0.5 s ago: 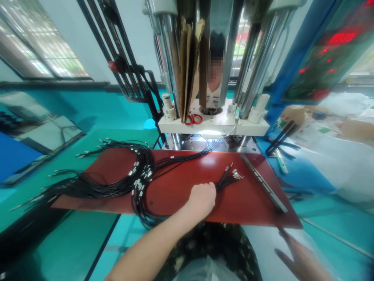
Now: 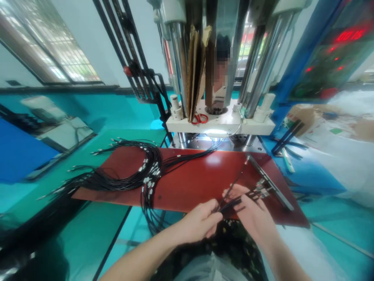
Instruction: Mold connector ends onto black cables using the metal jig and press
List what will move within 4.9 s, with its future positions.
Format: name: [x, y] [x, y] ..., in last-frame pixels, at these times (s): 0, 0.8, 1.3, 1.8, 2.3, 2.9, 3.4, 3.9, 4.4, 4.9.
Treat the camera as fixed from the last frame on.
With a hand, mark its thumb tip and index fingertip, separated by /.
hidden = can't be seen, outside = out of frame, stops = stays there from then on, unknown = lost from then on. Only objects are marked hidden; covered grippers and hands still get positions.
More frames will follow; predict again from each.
black cable bundle with bare metal plugs: [202, 222] [215, 217] [212, 204] [211, 206] [217, 216] [215, 212] [214, 212] [212, 212] [209, 211] [210, 214]
metal jig bar: [271, 183] [271, 183] [263, 176] [253, 178] [237, 175] [231, 173] [237, 176] [230, 174] [234, 177] [227, 176]
left hand: [221, 216]/[217, 221] [242, 198]/[238, 207] [232, 186]/[228, 190] [231, 190]/[226, 191] [236, 195]/[238, 203] [235, 189]/[234, 197] [235, 189]/[231, 194] [233, 187]/[228, 193] [227, 182]/[226, 186] [228, 186]/[224, 190]
right hand: [240, 198]/[233, 188] [229, 176]/[218, 179] [257, 180]/[253, 170] [260, 195]/[256, 193] [246, 184]/[236, 187] [239, 185]/[232, 183] [243, 186]/[237, 179] [237, 187]/[232, 178] [241, 187]/[237, 178] [236, 189]/[232, 177]

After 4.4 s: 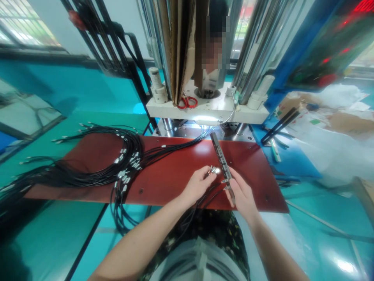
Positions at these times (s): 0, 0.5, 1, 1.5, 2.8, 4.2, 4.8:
black cable bundle with bare metal plugs: [196, 203] [196, 206] [193, 203] [195, 202] [191, 206] [189, 198] [192, 197]
metal jig bar: [224, 168] [216, 166] [222, 168] [219, 171] stops
left hand: [216, 174]/[215, 178] [217, 178]/[213, 183] [206, 163]/[207, 167] [218, 175]/[210, 178] [206, 165]/[201, 170] [195, 153]/[197, 157] [205, 162]/[199, 168]

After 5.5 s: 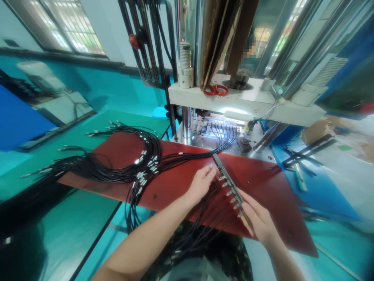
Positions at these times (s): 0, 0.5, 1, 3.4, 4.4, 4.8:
black cable bundle with bare metal plugs: [205, 212] [206, 211] [209, 207] [214, 190] stops
black cable bundle with molded ends: [181, 158] [181, 158] [181, 158] [221, 154] [248, 223] [248, 218]
metal jig bar: [223, 122] [223, 122] [223, 122] [223, 120] [272, 161] [274, 183]
left hand: [215, 169]/[213, 176] [221, 175]/[214, 184] [224, 170]/[218, 178] [233, 166]/[231, 166] [265, 230]/[258, 241] [259, 217]/[258, 228]
right hand: [243, 202]/[235, 190] [243, 203]/[235, 192] [240, 203]/[236, 190] [250, 115]/[246, 118] [295, 169]/[292, 170] [299, 198]/[295, 193]

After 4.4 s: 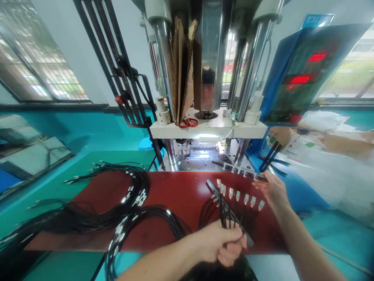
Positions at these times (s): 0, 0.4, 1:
black cable bundle with molded ends: [225, 230] [228, 227] [226, 213]
metal jig bar: [240, 171] [248, 190] [243, 192]
left hand: [244, 235]/[242, 249] [242, 225]/[243, 237] [237, 206]/[237, 218]
right hand: [263, 173]/[262, 175] [273, 198]/[272, 195] [254, 202]/[251, 199]

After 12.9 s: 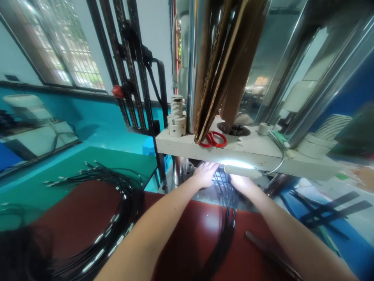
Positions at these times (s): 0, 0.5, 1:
left hand: [210, 179]/[219, 165] [210, 175]/[218, 166] [201, 173]/[204, 166]

